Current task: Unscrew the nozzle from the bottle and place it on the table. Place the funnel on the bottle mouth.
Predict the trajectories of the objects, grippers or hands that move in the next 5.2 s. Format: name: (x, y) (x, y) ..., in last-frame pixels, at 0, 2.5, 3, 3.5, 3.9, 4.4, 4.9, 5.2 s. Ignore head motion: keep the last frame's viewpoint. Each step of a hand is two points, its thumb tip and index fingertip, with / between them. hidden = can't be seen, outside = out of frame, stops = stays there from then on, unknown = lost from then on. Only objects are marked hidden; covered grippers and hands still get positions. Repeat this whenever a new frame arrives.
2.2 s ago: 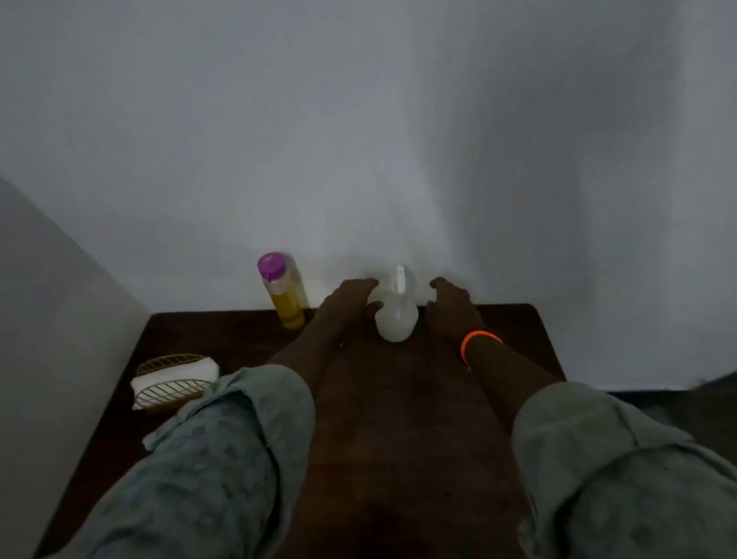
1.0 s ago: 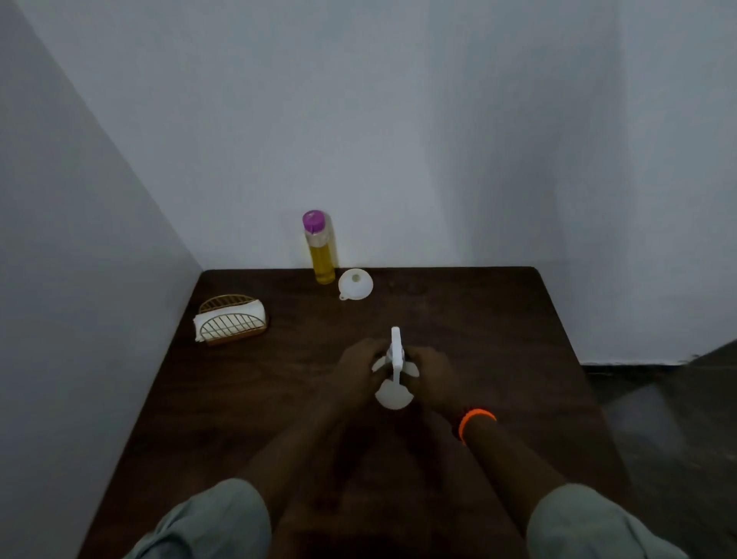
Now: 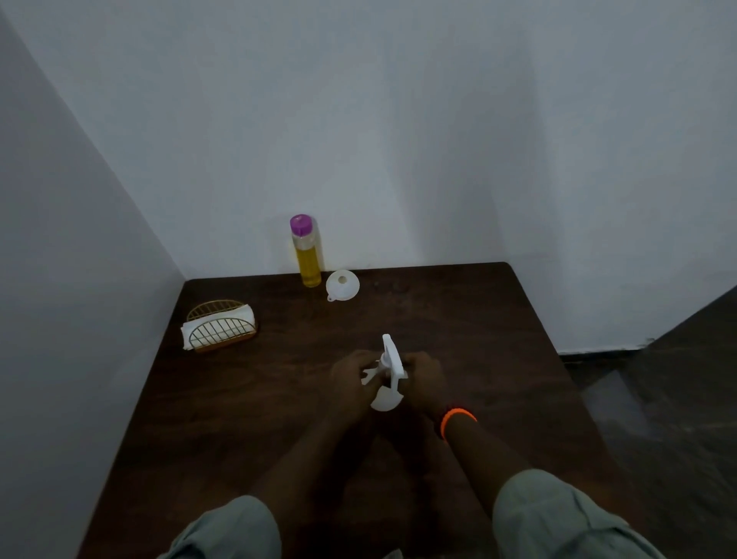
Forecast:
translucent white spray bottle body: (387, 390) hidden hidden (384, 368) (381, 383) stops
white trigger spray nozzle with tube: (393, 358) hidden hidden (369, 416) (268, 372) (262, 417) (257, 447) (264, 452)

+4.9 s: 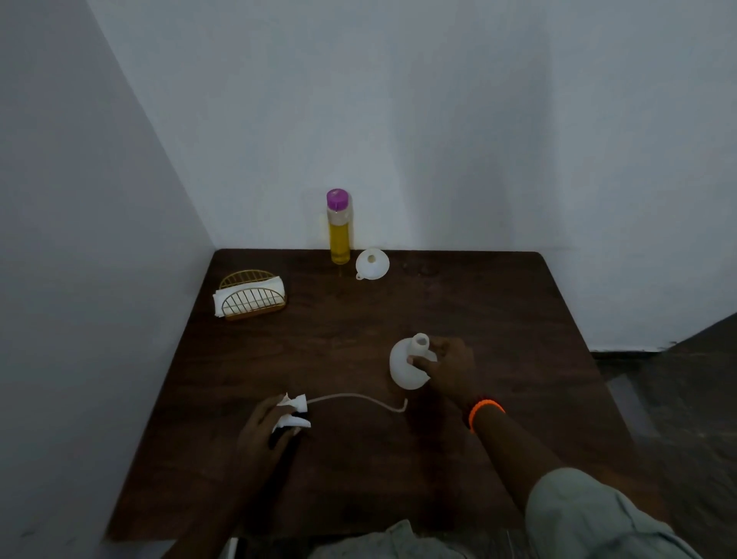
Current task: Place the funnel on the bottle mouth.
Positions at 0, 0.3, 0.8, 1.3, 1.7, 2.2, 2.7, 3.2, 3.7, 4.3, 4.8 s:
white trigger spray nozzle with tube: (290, 413) (295, 419) (301, 419) (307, 413) stops
white plastic funnel: (372, 264) (372, 264) (372, 264) (372, 264) (372, 264) (375, 261) (392, 262) (418, 307) (423, 327) stops
left hand: (298, 427)/(306, 410) (302, 434)/(299, 416) (310, 433)/(304, 421) (320, 403)/(310, 399) (347, 309)/(341, 301) (361, 270)/(362, 261) (372, 261)/(371, 252) (393, 302)/(399, 300) (403, 321)/(406, 318) (400, 314)/(402, 320) (356, 275)/(345, 274)
right hand: (408, 359)/(416, 340) (408, 360)/(416, 341) (407, 369)/(420, 338) (457, 365)/(455, 331) (423, 299)/(423, 289) (389, 274)/(385, 259) (414, 252)/(411, 259) (444, 296)/(441, 308) (446, 316)/(443, 328) (453, 293)/(462, 330) (418, 262)/(425, 285)

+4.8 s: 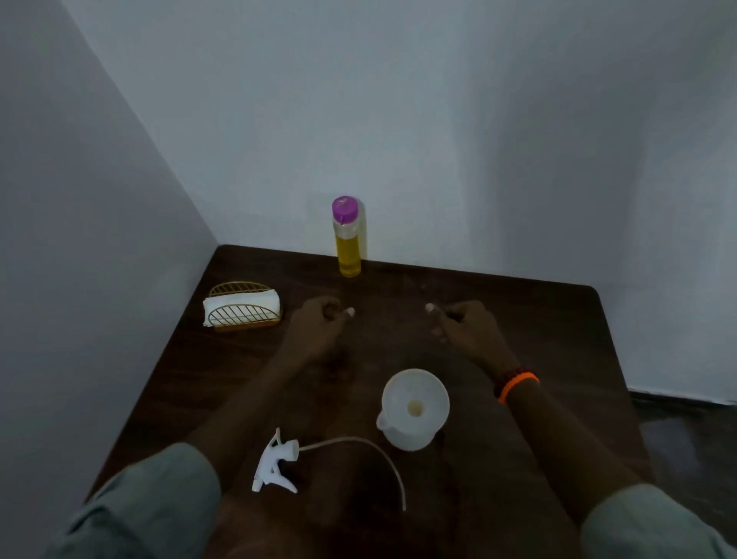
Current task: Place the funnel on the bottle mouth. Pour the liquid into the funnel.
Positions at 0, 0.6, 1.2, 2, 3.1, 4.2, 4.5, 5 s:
tall clear bottle for yellow liquid: (348, 246) (350, 247) (366, 264) (350, 278) (340, 304) (354, 303) (362, 296) (401, 293)
purple bottle cap: (344, 209) (345, 209) (359, 205) (337, 208) (312, 239) (336, 241) (301, 224) (323, 371)
left hand: (353, 309)/(343, 303) (361, 223)/(339, 210) (375, 227)/(363, 194) (367, 215)/(333, 183) (367, 246)/(322, 180) (362, 250)/(337, 201) (323, 237)/(297, 196) (334, 384)/(328, 357)
right hand: (430, 305)/(436, 332) (360, 255)/(363, 239) (354, 267)/(357, 237) (330, 276)/(348, 251) (308, 314)/(326, 265) (323, 314)/(344, 273) (334, 316)/(356, 276) (378, 310)/(394, 281)

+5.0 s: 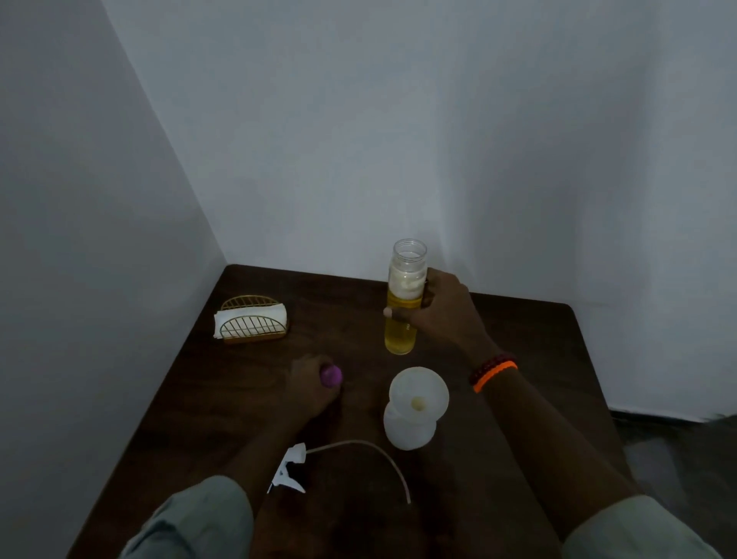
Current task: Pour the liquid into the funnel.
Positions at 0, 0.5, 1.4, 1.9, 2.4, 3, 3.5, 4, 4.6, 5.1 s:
tall clear bottle for yellow liquid: (404, 300) (440, 306) (496, 402) (505, 406) (510, 405) (514, 404) (516, 404) stops
purple bottle cap: (330, 376) (334, 387) (331, 392) stops
left hand: (340, 389)/(334, 364) (341, 393)/(327, 370) (403, 393)/(405, 392) stops
right hand: (387, 311)/(399, 287) (423, 319)/(436, 292) (479, 418)/(479, 373) (488, 430)/(480, 371) (491, 421)/(481, 364) (493, 419)/(486, 361) stops

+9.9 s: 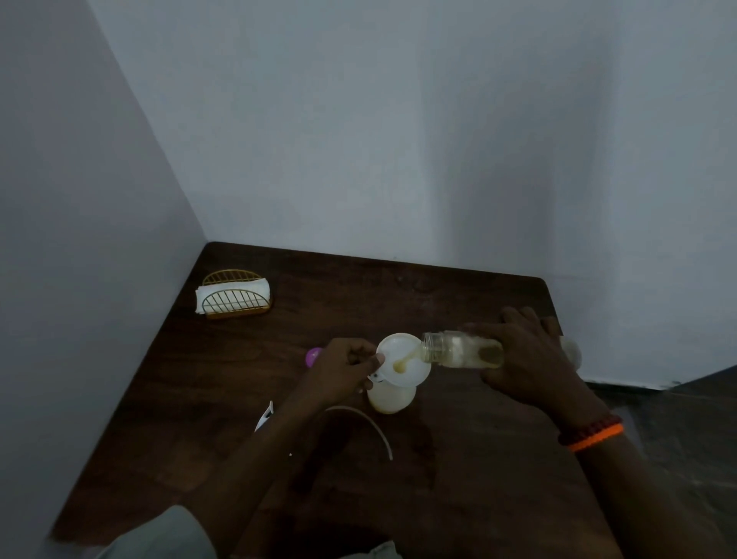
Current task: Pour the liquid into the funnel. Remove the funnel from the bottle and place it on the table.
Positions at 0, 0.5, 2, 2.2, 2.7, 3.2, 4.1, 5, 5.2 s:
tall clear bottle for yellow liquid: (496, 352) (480, 363) (473, 386) (474, 385) (482, 397) (487, 391) (499, 393) (512, 390) (513, 389)
purple bottle cap: (314, 357) (314, 357) (325, 346) (375, 290) (500, 356) (523, 340) (539, 342) (541, 329) (534, 322)
left hand: (381, 356)/(382, 356) (379, 355)/(382, 354) (330, 352)/(322, 345) (384, 298)/(372, 279) (501, 373)/(507, 331) (522, 361)/(521, 302) (551, 359)/(542, 304) (532, 348)/(528, 295) (520, 339)/(520, 285)
right hand: (476, 368)/(463, 318) (460, 379)/(458, 332) (455, 405)/(467, 363) (455, 402)/(468, 362) (462, 405)/(477, 367) (467, 395)/(485, 364) (478, 390)/(496, 365) (488, 390)/(505, 354) (489, 387)/(501, 352)

